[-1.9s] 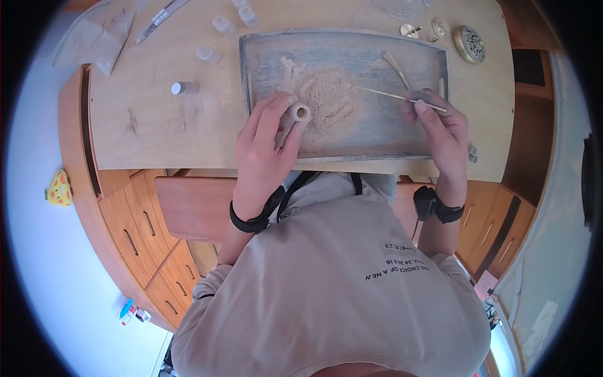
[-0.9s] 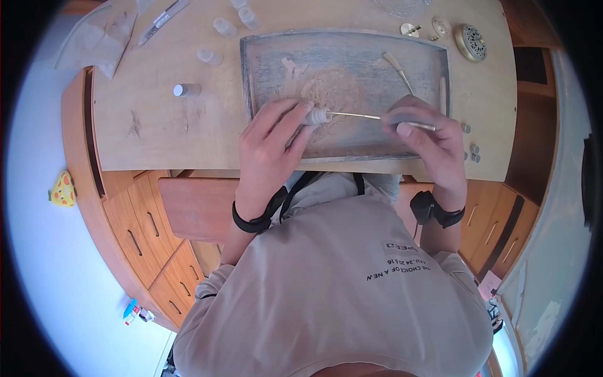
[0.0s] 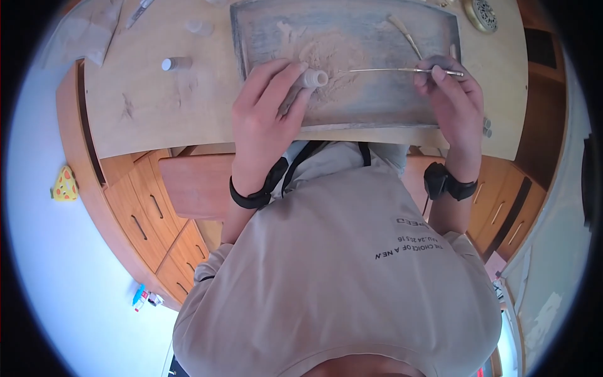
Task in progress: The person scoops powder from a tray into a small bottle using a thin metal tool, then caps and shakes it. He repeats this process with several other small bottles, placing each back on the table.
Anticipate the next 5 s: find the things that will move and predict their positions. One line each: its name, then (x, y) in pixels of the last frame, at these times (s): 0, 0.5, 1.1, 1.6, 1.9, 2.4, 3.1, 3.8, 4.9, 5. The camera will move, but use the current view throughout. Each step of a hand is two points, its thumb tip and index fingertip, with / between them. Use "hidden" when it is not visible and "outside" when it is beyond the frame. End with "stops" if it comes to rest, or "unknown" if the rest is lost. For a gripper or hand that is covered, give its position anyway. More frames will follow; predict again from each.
small clear bottle: (310, 78) (311, 80) (296, 82) (310, 81) (315, 81) (311, 80) (295, 84) (295, 83) (311, 79) (312, 79)
thin brass spoon: (399, 70) (398, 73) (416, 79) (402, 78) (409, 79) (395, 98) (384, 103) (422, 79) (391, 69) (396, 69)
right hand: (438, 71)/(419, 64) (443, 75)/(422, 69) (442, 94)/(429, 82) (438, 82)/(421, 73) (450, 85)/(431, 73) (419, 117)/(407, 101) (418, 121)/(399, 102) (441, 102)/(431, 85) (424, 70)/(409, 64) (433, 70)/(417, 63)

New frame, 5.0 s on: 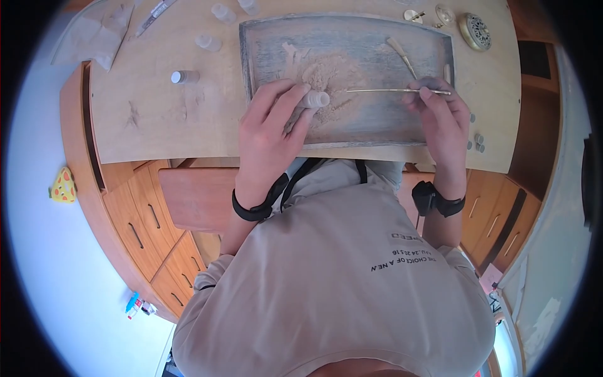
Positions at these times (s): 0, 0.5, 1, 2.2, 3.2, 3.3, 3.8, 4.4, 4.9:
small clear bottle: (314, 99) (315, 100) (314, 99) (312, 99) (298, 100) (298, 101) (298, 101) (301, 100) (311, 97)
thin brass spoon: (392, 90) (398, 94) (376, 117) (399, 93) (376, 115) (390, 108) (376, 113) (392, 85) (398, 93)
right hand: (426, 91)/(411, 84) (438, 96)/(423, 88) (393, 129)/(382, 116) (442, 92)/(423, 86) (405, 137)/(392, 120) (409, 134)/(396, 115) (407, 133)/(393, 115) (408, 94)/(397, 84) (433, 97)/(415, 87)

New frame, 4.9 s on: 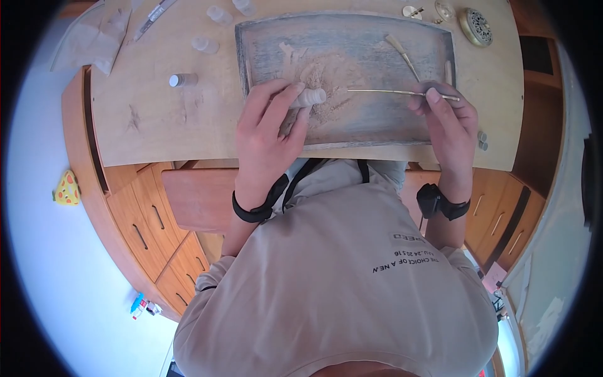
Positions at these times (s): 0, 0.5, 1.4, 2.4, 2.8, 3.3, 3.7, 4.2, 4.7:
small clear bottle: (309, 97) (309, 97) (297, 102) (296, 101) (311, 97) stops
thin brass spoon: (398, 91) (391, 94) (374, 112) (409, 76) (394, 87) (404, 81) (386, 86) (397, 89) (397, 90)
right hand: (433, 95)/(415, 85) (426, 98)/(407, 89) (405, 132)/(390, 113) (429, 80)/(413, 72) (426, 84)/(408, 78) (429, 85)/(416, 80) (417, 85)/(402, 80) (435, 90)/(419, 82) (436, 92)/(419, 84)

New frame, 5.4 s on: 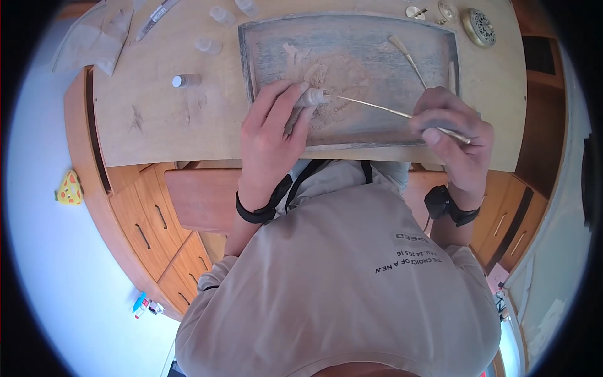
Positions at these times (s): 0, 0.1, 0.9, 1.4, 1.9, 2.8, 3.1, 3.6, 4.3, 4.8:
thin brass spoon: (396, 112) (405, 110) (394, 102) (397, 92) (391, 99) (394, 98) (387, 111) (392, 94) (378, 106) (407, 94)
left hand: (304, 108)/(302, 87) (305, 107)/(302, 87) (312, 107)/(300, 87) (307, 105)/(301, 87) (313, 107)/(302, 87) stops
right hand: (425, 134)/(412, 119) (437, 130)/(423, 112) (432, 117)/(412, 102) (434, 111)/(413, 98) (433, 113)/(412, 97) (431, 116)/(409, 105) (434, 115)/(412, 104) (438, 105)/(414, 93) (419, 118)/(396, 107) (421, 118)/(401, 105)

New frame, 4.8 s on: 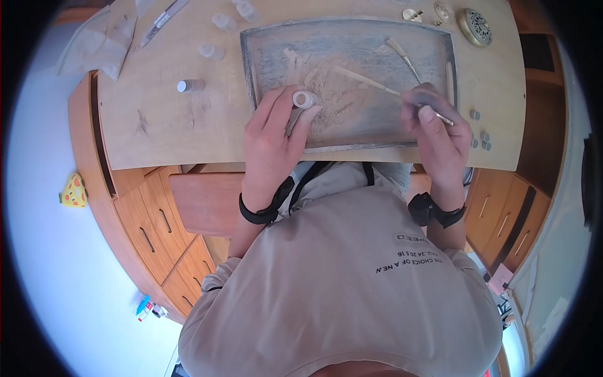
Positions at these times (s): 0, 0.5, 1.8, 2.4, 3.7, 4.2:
small clear bottle: (303, 100) hidden (321, 108) (369, 115) (361, 115) (373, 120)
thin brass spoon: (396, 93) (454, 112) (442, 113) stops
small silver screw cap: (475, 114) hidden (486, 115) (396, 123) (382, 120) (393, 125)
right hand: (414, 118)/(395, 106) (468, 133)/(458, 118) (478, 121)/(484, 106) (393, 132)/(396, 101) (377, 127)/(394, 114) (388, 130)/(399, 122)

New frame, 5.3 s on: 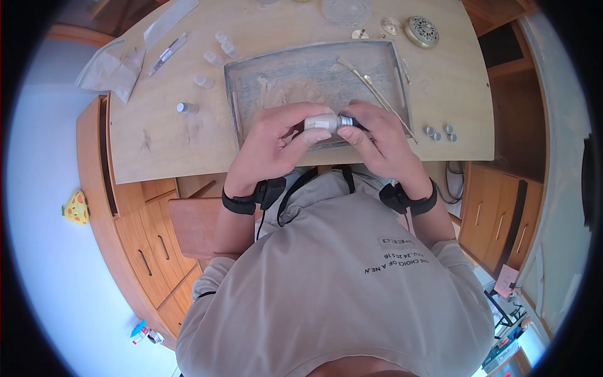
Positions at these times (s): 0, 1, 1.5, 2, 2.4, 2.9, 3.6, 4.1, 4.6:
small clear bottle: (321, 123) (317, 124) (302, 137) (201, 116) (160, 129) (168, 107) stops
small silver screw cap: (345, 121) (333, 126) (321, 134) (201, 108) (153, 132) (160, 107) stops
left hand: (319, 133)/(326, 112) (304, 90)/(303, 118) (300, 136)/(297, 119) (213, 118)/(205, 110) (167, 123)/(163, 122) (176, 105)/(169, 105) (177, 103)/(171, 108) (182, 110)/(175, 110) (185, 110)/(178, 109)
right hand: (337, 137)/(341, 118) (310, 136)/(331, 125) (307, 143)/(318, 134) (334, 140)/(351, 136) (372, 141)/(384, 148) (365, 144)/(380, 151) stops

